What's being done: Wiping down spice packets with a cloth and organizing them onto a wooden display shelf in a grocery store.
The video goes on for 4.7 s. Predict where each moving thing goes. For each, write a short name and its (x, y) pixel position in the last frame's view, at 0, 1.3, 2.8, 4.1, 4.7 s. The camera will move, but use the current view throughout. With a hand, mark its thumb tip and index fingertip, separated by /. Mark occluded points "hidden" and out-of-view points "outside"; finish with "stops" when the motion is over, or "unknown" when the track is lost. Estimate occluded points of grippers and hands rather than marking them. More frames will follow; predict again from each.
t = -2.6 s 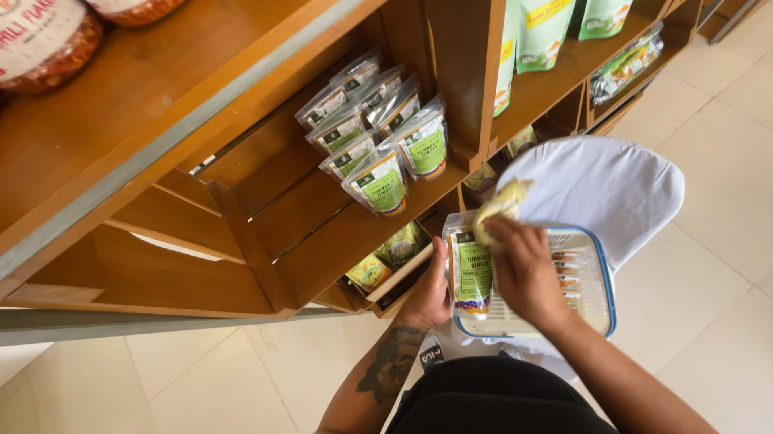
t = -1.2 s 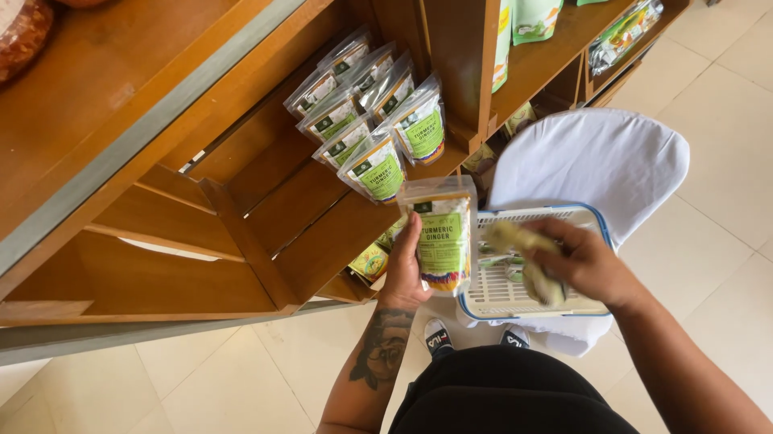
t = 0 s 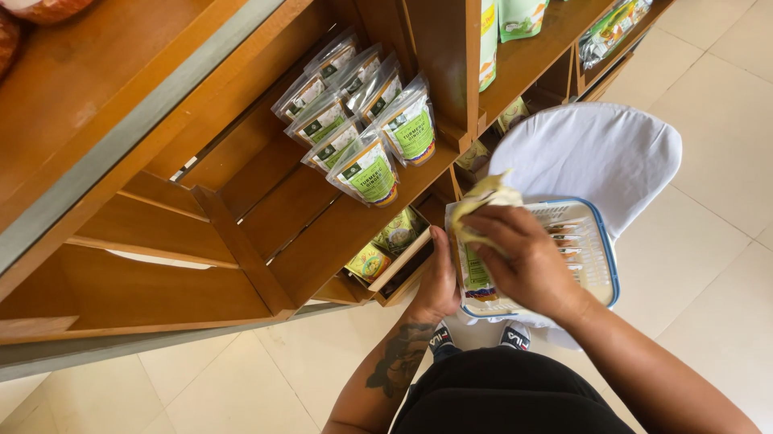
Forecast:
yellow cleaning cloth: (483, 205) (463, 265) (333, 255) (327, 240) (391, 259)
turmeric ginger packet: (472, 256) (449, 231) (260, 214) (252, 181) (251, 167)
left hand: (428, 228)/(476, 227) (407, 219)/(438, 222) (287, 226)/(259, 222) (279, 203)/(243, 211) (378, 260)/(369, 237)
right hand: (475, 246)/(464, 225) (489, 302)/(470, 290) (296, 215)/(291, 203) (292, 201)/(292, 178) (380, 257)/(370, 240)

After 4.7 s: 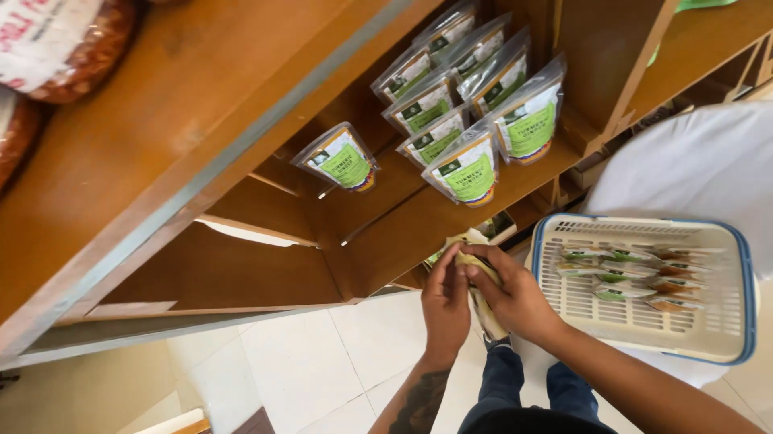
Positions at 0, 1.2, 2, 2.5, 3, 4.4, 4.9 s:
yellow cleaning cloth: (478, 275) (611, 303) (639, 302) (644, 251) (606, 235) (584, 319) (454, 271)
turmeric ginger packet: (580, 270) (580, 270) (591, 281) (602, 287) (562, 259) (511, 287) (399, 239)
left hand: (462, 272)/(457, 244) (576, 282)/(571, 262) (579, 278)/(577, 272) (592, 250)/(597, 255) (555, 226)/(573, 235) (487, 251)/(494, 251) (425, 254)/(391, 227)
right hand: (467, 272)/(459, 249) (608, 288)/(614, 284) (653, 280)/(650, 276) (632, 286)/(635, 260) (581, 291)/(576, 266) (549, 291)/(550, 276) (434, 228)/(428, 227)

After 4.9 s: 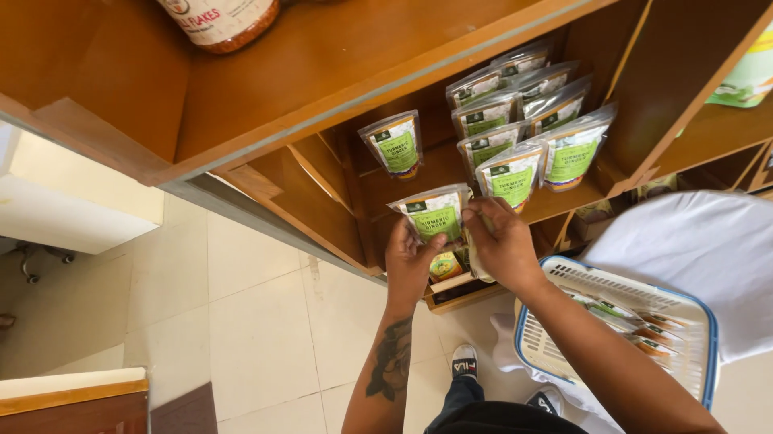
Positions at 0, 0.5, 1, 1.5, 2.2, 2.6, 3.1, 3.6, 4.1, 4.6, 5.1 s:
yellow cleaning cloth: (476, 256) (456, 237) (454, 236) (450, 230) (450, 237) (451, 230) (453, 229) (452, 223) (470, 236) (538, 283) (586, 344)
turmeric ginger packet: (434, 218) (412, 171) (413, 177) (418, 165) (424, 160) (422, 162) (419, 163) (417, 152) (429, 151) stops
left hand: (451, 238)/(424, 211) (428, 188)/(402, 172) (428, 202)/(384, 166) (435, 189)/(400, 161) (439, 184)/(403, 157) (431, 194)/(387, 165) (437, 186)/(391, 165) (434, 180)/(403, 169) (445, 212)/(411, 194) (527, 278)/(528, 257) (582, 326)/(586, 315)
right hand: (468, 215)/(463, 213) (437, 190)/(435, 169) (433, 190)/(438, 174) (437, 175)/(441, 168) (442, 193)/(448, 166) (443, 204)/(454, 176) (446, 226)/(449, 192) (446, 219)/(449, 189) (465, 236)/(467, 205) (531, 278)/(537, 263) (586, 325)/(588, 319)

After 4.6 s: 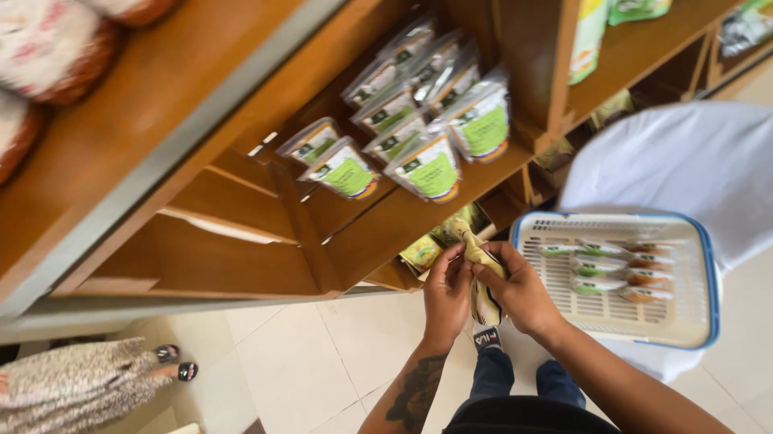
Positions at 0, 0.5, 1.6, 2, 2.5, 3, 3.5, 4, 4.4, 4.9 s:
yellow cleaning cloth: (479, 271) (565, 305) (604, 252) (600, 258) (558, 202) (491, 268) (409, 263) (378, 250) (377, 241) (378, 243)
turmeric ginger packet: (343, 171) (343, 171) (343, 171) (343, 171) (343, 171) (343, 171) (343, 171) (323, 186) (311, 184) (286, 161)
turmeric ginger packet: (598, 286) (598, 286) (592, 284) (571, 271) (514, 246) (422, 240) (353, 237) (313, 227) (307, 222) (335, 212)
left hand: (470, 267)/(465, 246) (557, 287)/(558, 274) (579, 277)/(582, 275) (577, 291)/(572, 231) (494, 245)/(520, 233) (440, 257)/(429, 231) (376, 244)/(344, 229) (343, 220)/(288, 230) (335, 222)/(283, 224) (359, 222)/(305, 207)
right hand: (468, 271)/(472, 252) (559, 286)/(562, 278) (598, 288)/(594, 258) (607, 276)/(602, 262) (557, 232)/(556, 220) (494, 272)/(482, 247) (382, 232)/(381, 227) (350, 208)/(360, 180) (352, 184)/(354, 164) (361, 219)/(354, 192)

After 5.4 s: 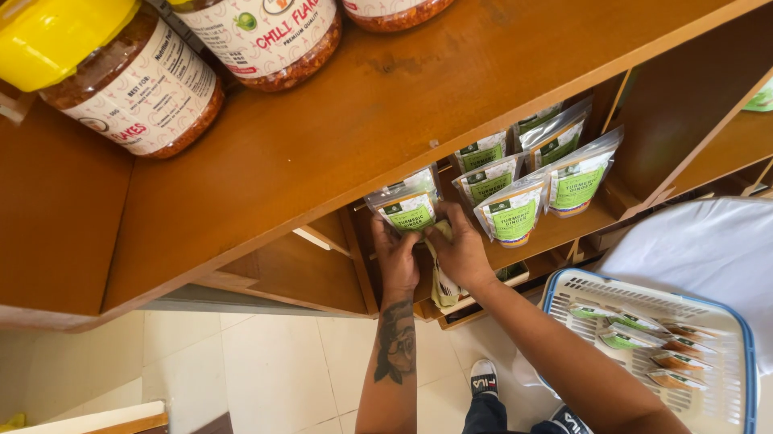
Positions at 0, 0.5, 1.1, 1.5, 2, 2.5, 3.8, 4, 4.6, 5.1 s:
yellow cleaning cloth: (443, 268) (443, 277) (442, 272) (438, 271) (440, 273) (440, 271) (441, 269) (442, 270) (447, 280) (497, 312)
turmeric ginger packet: (401, 187) (401, 187) (401, 187) (401, 187) (401, 187) (401, 187) (412, 156) (415, 153) (409, 151) (409, 151)
turmeric ginger packet: (407, 210) (418, 204) (419, 194) stops
left hand: (421, 234)/(391, 208) (435, 230)/(405, 201) (431, 219)/(402, 190) (433, 218)/(400, 190) (394, 195)/(395, 183) (369, 193)/(369, 189) (390, 162)/(387, 156) (382, 161)/(381, 157) (363, 184)/(341, 176) (447, 273)/(425, 248)
right hand: (425, 232)/(432, 211) (436, 226)/(443, 203) (430, 216)/(447, 185) (435, 234)/(452, 203) (437, 235)/(449, 203) (439, 235)/(450, 203) (440, 232)/(451, 201) (441, 234)/(451, 202) (442, 274)/(453, 232) (495, 302)/(496, 262)

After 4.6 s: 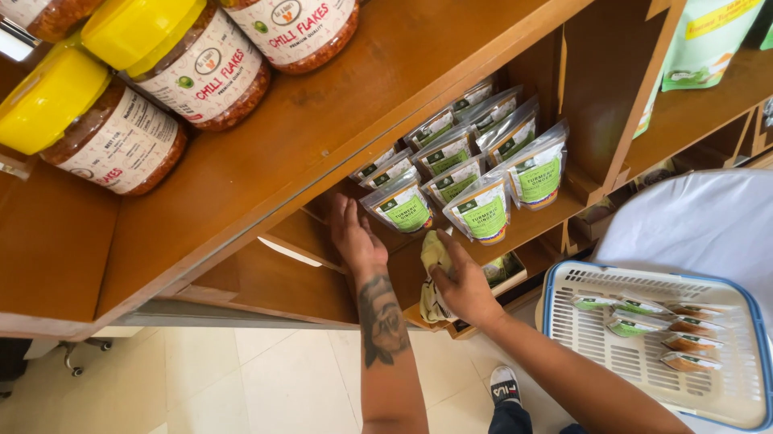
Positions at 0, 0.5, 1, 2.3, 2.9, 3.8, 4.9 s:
yellow cleaning cloth: (436, 277) (481, 299) (491, 311) (613, 353) (634, 355) (619, 273) (526, 295)
turmeric ginger packet: (595, 301) (595, 301) (595, 301) (595, 301) (591, 297) (592, 276) (445, 266)
left hand: (351, 199)/(333, 195) (432, 269)/(411, 249) (473, 291)/(459, 269) (580, 325)/(577, 302) (569, 305)/(570, 305) (579, 272)/(581, 271) (467, 285)/(430, 259)
right hand: (430, 272)/(436, 232) (477, 290)/(476, 254) (483, 301)/(488, 263) (616, 340)/(628, 336) (638, 341)/(644, 337) (606, 308)/(609, 283) (519, 296)/(521, 267)

